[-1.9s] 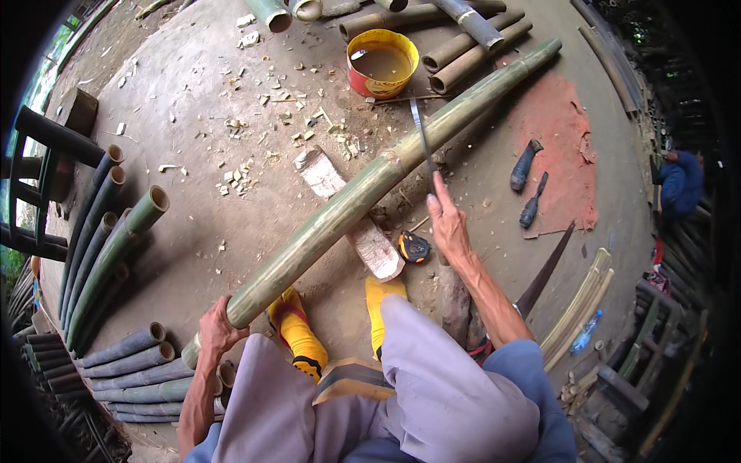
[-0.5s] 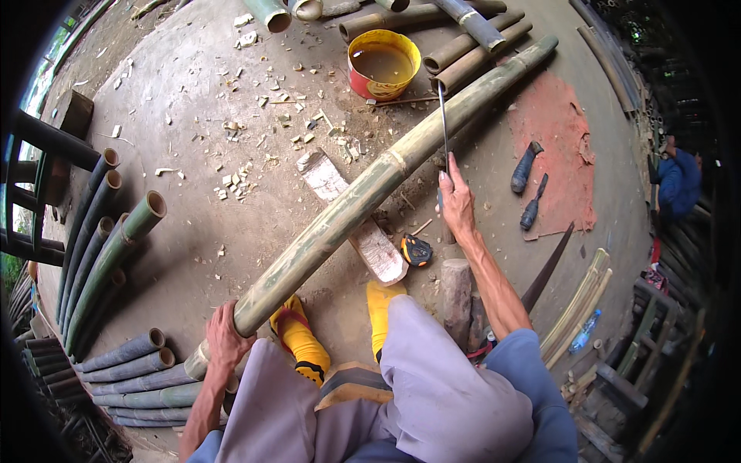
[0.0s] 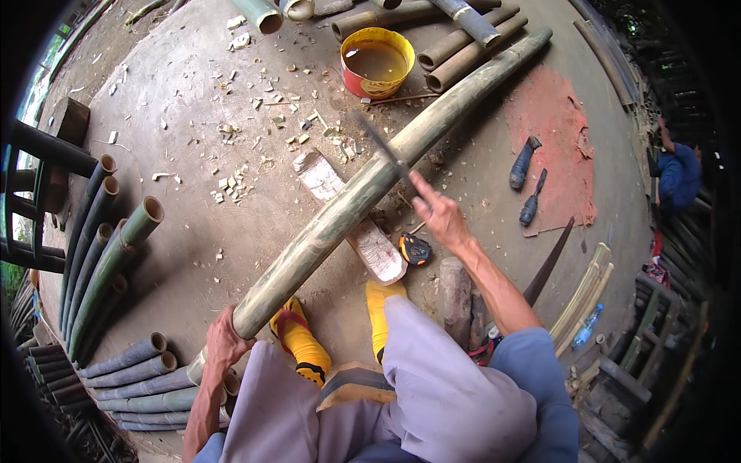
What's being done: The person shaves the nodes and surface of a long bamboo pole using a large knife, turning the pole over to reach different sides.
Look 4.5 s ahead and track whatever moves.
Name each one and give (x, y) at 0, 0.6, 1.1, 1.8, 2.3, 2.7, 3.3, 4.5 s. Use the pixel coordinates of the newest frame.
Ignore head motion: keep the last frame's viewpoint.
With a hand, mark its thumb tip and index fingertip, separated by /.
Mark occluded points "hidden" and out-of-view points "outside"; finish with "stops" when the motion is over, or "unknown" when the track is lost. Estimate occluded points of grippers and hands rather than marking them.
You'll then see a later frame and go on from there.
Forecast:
large knife: (391, 159) (409, 141) (373, 182) (420, 134) (431, 129) (387, 170) (376, 192) (357, 218)
left hand: (252, 338)/(237, 307) (255, 333)/(238, 303) (255, 339)/(241, 309) (254, 336)/(242, 305) (255, 334)/(241, 304) (256, 329)/(240, 300) (256, 325)/(240, 297) (223, 326)/(219, 296)
right hand: (410, 207)/(409, 177) (414, 200)/(417, 169) (410, 205)/(406, 178) (416, 197)/(419, 168) (425, 187)/(430, 158) (415, 203)/(418, 170) (419, 204)/(415, 173) (395, 237)/(394, 204)

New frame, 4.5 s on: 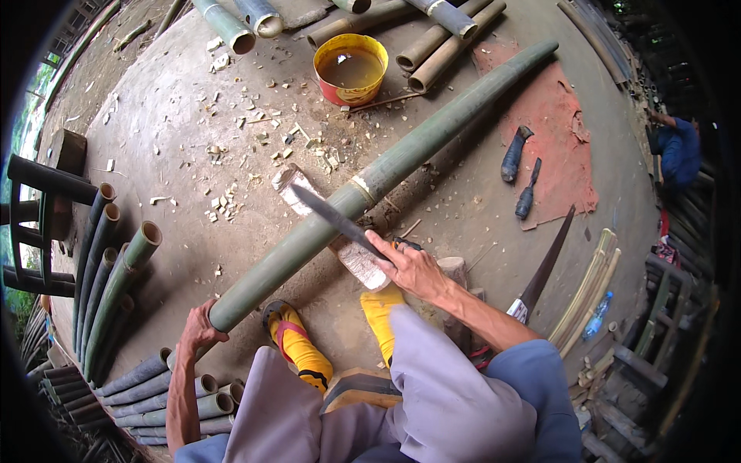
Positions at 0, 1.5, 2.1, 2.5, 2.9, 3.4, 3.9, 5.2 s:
large knife: (345, 226) (420, 181) (385, 206) (430, 192) (380, 216) (340, 223) (365, 207) (389, 192)
left hand: (226, 339)/(221, 310) (226, 324)/(217, 297) (221, 324)/(214, 296) (221, 325)/(214, 298) (221, 326)/(214, 298) (221, 325)/(214, 298) (221, 317)/(209, 293) (259, 302)/(246, 266)
right hand: (384, 242)/(380, 210) (424, 203)/(422, 208) (391, 232)/(394, 240) (410, 218)/(405, 227) (386, 237)/(389, 246) (372, 273)/(365, 235) (381, 259)/(380, 222) (394, 233)/(403, 202)

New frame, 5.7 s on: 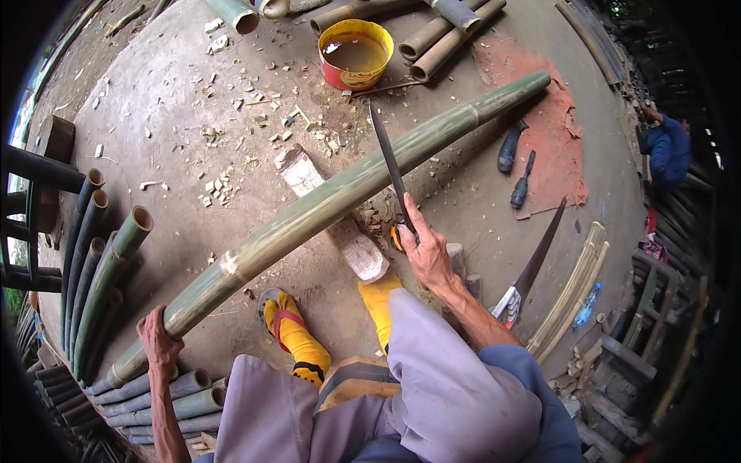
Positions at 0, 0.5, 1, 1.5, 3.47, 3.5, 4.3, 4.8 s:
long shaved bamboo pole: (318, 208) (315, 214) (298, 227) (303, 220) stops
large knife: (394, 174) (363, 193) (359, 191) (370, 184) (348, 214) (376, 187) (391, 198) (435, 178)
left hand: (176, 338)/(165, 310) (264, 276)/(249, 228) (238, 290)/(227, 259) (229, 290)/(222, 260) (233, 294)/(227, 264) (232, 295)/(227, 265) (238, 288)/(229, 260) (237, 289)/(227, 261)
right hand: (402, 229)/(411, 193) (377, 245)/(382, 207) (376, 243)/(381, 206) (390, 225)/(396, 191) (385, 241)/(387, 206) (388, 238)/(394, 203) (408, 213)/(405, 223) (418, 204)/(415, 217)

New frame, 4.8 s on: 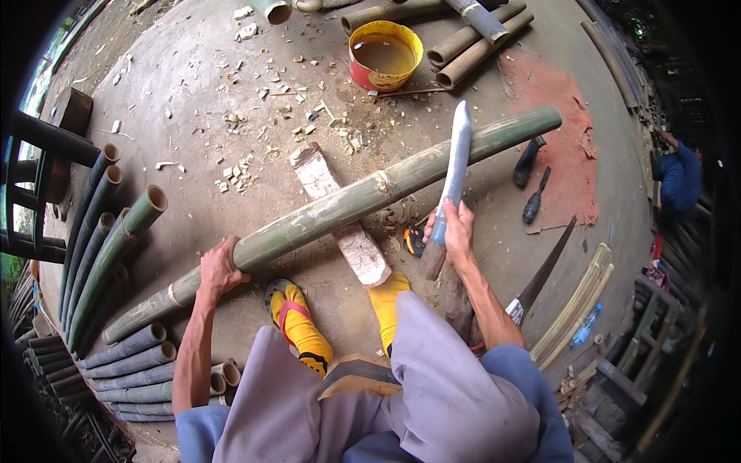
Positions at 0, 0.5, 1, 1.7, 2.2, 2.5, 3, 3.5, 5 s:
long shaved bamboo pole: (318, 218) (319, 231) (317, 221) (324, 266) (301, 283) (250, 326) (314, 266) (318, 260) (318, 257)
large knife: (453, 185) (417, 196) (404, 204) (423, 247) (434, 244) (450, 231) (412, 240) (416, 239) (378, 244)
left hand: (245, 277)/(238, 247) (252, 294)/(244, 264) (252, 292)/(242, 260) (262, 304)/(257, 283) (273, 303)/(267, 282) (289, 317)/(283, 294) (256, 307)/(251, 288) (256, 312)/(247, 296) (258, 318)/(251, 290)
right hand: (433, 209)/(429, 221) (418, 224)/(416, 235) (410, 218)/(414, 228) (428, 272)/(433, 279) (434, 271)/(435, 277) (452, 261)/(452, 267) (419, 268)/(421, 273) (426, 259)/(421, 265) (391, 287)/(397, 257)

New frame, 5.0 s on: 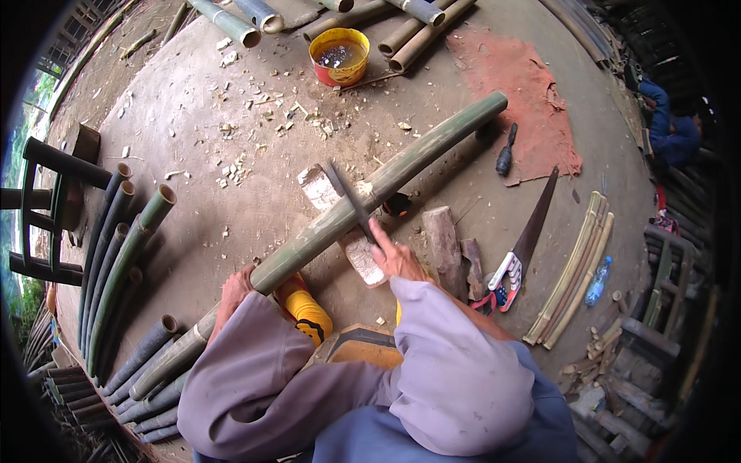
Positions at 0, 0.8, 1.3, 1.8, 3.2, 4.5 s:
long shaved bamboo pole: (313, 240) (312, 238) (313, 239) (312, 240) (318, 238) (320, 255)
large knife: (358, 210) (378, 188) (407, 174) (401, 173) (400, 175) (519, 166)
right hand: (377, 249)/(377, 218) (386, 234)/(388, 205) (395, 228)/(404, 198) (395, 226)/(400, 196) (399, 231)/(406, 199) (547, 113)/(573, 107)

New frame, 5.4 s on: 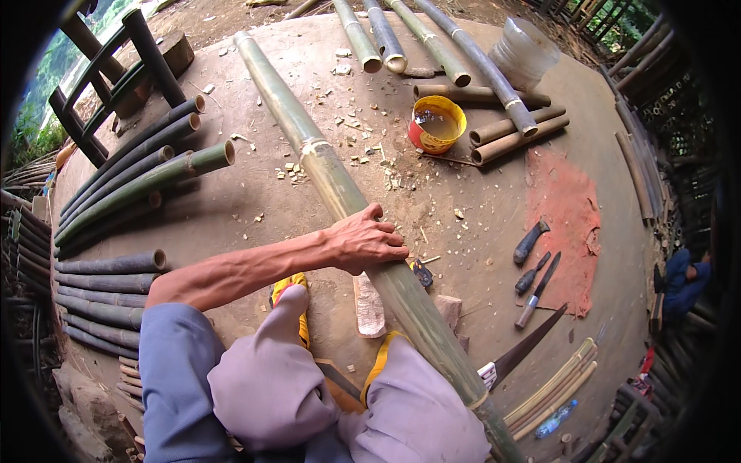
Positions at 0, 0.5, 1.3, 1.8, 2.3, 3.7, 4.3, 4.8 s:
long shaved bamboo pole: (353, 214) (379, 174) (292, 41) stops
grey-green bamboo pole: (102, 311) (102, 311) (102, 311) (82, 330) (101, 333) (90, 317) (94, 319) (95, 329)
dark green bamboo pole: (139, 185) (139, 185) (139, 185) (139, 185) (139, 185) (145, 215) (144, 254) (146, 239)
left hand: (360, 263)/(399, 254) (364, 206)/(383, 185) (254, 333)/(254, 319) (181, 325)/(166, 315) (183, 303)/(158, 323) (170, 320)/(180, 309) (168, 318)/(180, 307) (168, 315)/(181, 303)
right hand: (572, 339)/(567, 342) (502, 377)/(496, 382) (344, 210)/(342, 202) (445, 214)/(446, 207) (351, 174)/(352, 166) (222, 218)/(221, 198) (219, 291)/(217, 256) (212, 258)/(228, 240)

